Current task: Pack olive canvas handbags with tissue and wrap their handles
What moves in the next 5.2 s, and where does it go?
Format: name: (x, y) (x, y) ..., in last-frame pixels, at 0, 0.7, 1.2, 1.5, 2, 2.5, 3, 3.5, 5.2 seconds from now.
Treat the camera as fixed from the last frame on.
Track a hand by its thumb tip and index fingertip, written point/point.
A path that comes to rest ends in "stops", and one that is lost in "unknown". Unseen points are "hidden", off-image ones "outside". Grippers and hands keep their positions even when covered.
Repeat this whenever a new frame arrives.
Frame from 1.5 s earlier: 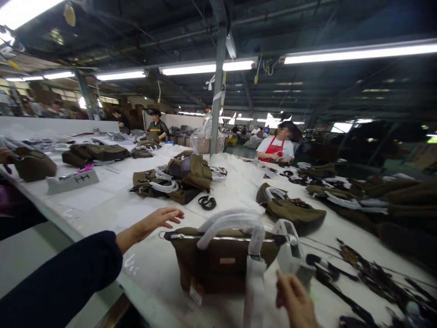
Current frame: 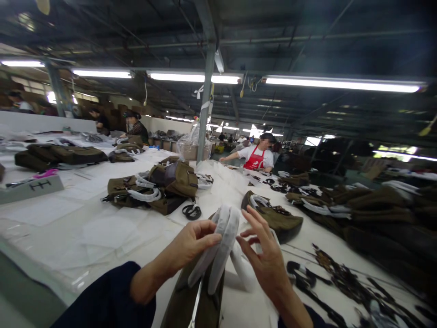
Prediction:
olive canvas handbag with white-wrapped handles: (201, 287) (194, 285) (197, 280) (200, 283) (198, 276) (203, 282) (198, 282) (200, 285) (205, 292)
left hand: (220, 236)/(222, 237) (211, 221)/(211, 221) (206, 221)/(204, 223) (202, 213)/(203, 211) (207, 228)/(208, 220) (210, 243)/(208, 251) (208, 215)/(210, 207) (224, 238)/(221, 236) (206, 226)/(207, 223)
right hand: (244, 238)/(245, 217) (227, 223)/(225, 213) (227, 227)/(229, 227) (224, 208)/(226, 209) (229, 229)/(229, 222) (233, 241)/(230, 245) (224, 243)/(234, 242) (233, 227)/(236, 229) (226, 245)/(225, 244)

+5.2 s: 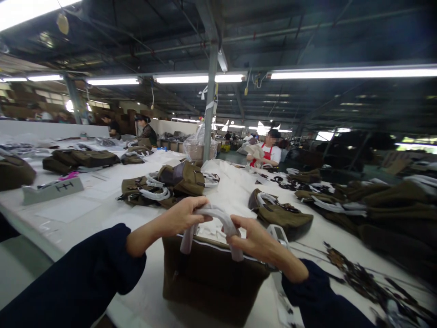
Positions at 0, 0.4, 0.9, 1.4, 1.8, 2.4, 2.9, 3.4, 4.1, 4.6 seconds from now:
olive canvas handbag with white-wrapped handles: (212, 278) (205, 276) (207, 284) (208, 287) (208, 290) (204, 289) (169, 262) (180, 262) (184, 255) (185, 260)
small white wrapping strip: hidden hidden hidden hidden hidden hidden hidden hidden (237, 223) (227, 240)
left hand: (212, 219)/(213, 217) (217, 228)/(212, 225) (211, 226)/(207, 226) (209, 224)/(204, 227) (215, 227)/(215, 235) (220, 216)/(214, 235) (190, 199)/(183, 214) (190, 199)/(187, 215) (197, 198)/(195, 215) (209, 198)/(210, 217)
right hand: (232, 238)/(230, 237) (234, 228)/(230, 219) (232, 234)/(234, 234) (240, 234)/(241, 241) (227, 230)/(225, 235) (228, 228)/(228, 231) (248, 239)/(248, 240) (236, 237)/(234, 231) (241, 224)/(242, 227) (225, 224)/(225, 230)

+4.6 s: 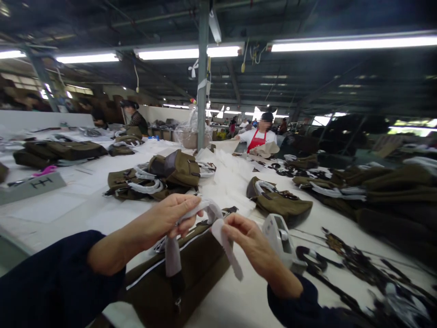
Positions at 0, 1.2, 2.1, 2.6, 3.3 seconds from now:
olive canvas handbag with white-wrapped handles: (174, 273) (172, 284) (180, 290) (179, 291) (170, 291)
small white wrapping strip: (225, 244) (201, 214) (206, 217) stops
left hand: (202, 196)/(203, 218) (193, 193)/(185, 206) (203, 212)/(198, 217) (203, 206)/(202, 209) (189, 194)/(178, 183)
right hand: (223, 226)/(223, 232) (214, 220)/(212, 234) (211, 224)/(216, 241) (203, 221)/(210, 237) (210, 214)/(212, 232)

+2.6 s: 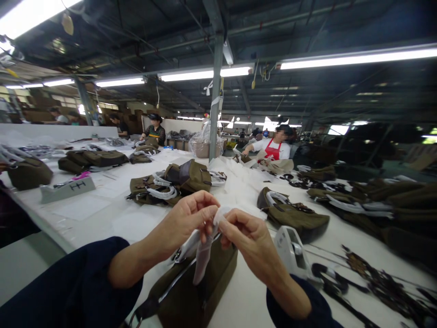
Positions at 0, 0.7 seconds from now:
left hand: (220, 209)/(218, 212) (209, 198)/(201, 189)

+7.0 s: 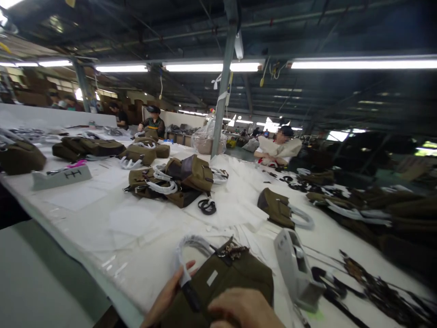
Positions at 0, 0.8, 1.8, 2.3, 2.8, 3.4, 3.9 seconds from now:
olive canvas handbag with white-wrapped handles: (222, 287) (212, 298) (201, 292) (202, 284) stops
leopard-print bag charm with cords: (232, 251) (235, 262) (248, 275) (248, 275) (248, 275) (240, 266) (239, 276)
left hand: (184, 266)/(195, 262) (197, 253)/(197, 262) (178, 309)/(188, 310) (178, 302)/(193, 302) (249, 249)/(249, 255) (237, 254)/(232, 267) (237, 260)/(238, 265)
right hand: (214, 327)/(210, 321) (240, 271)/(234, 260) outside/(236, 320) outside/(217, 309) outside/(209, 308) (245, 273)/(247, 268) (243, 271)/(241, 278)

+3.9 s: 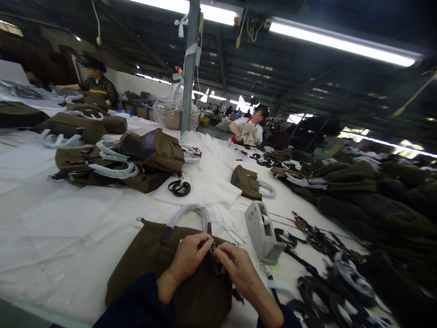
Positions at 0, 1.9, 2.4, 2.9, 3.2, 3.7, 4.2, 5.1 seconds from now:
leopard-print bag charm with cords: (214, 257) hidden hidden (203, 254) (203, 253) (205, 250) (203, 252) (200, 255)
right hand: (219, 252)/(216, 258) outside outside outside outside (297, 310)/(298, 315) (253, 272)/(246, 271) (228, 256)/(225, 258)

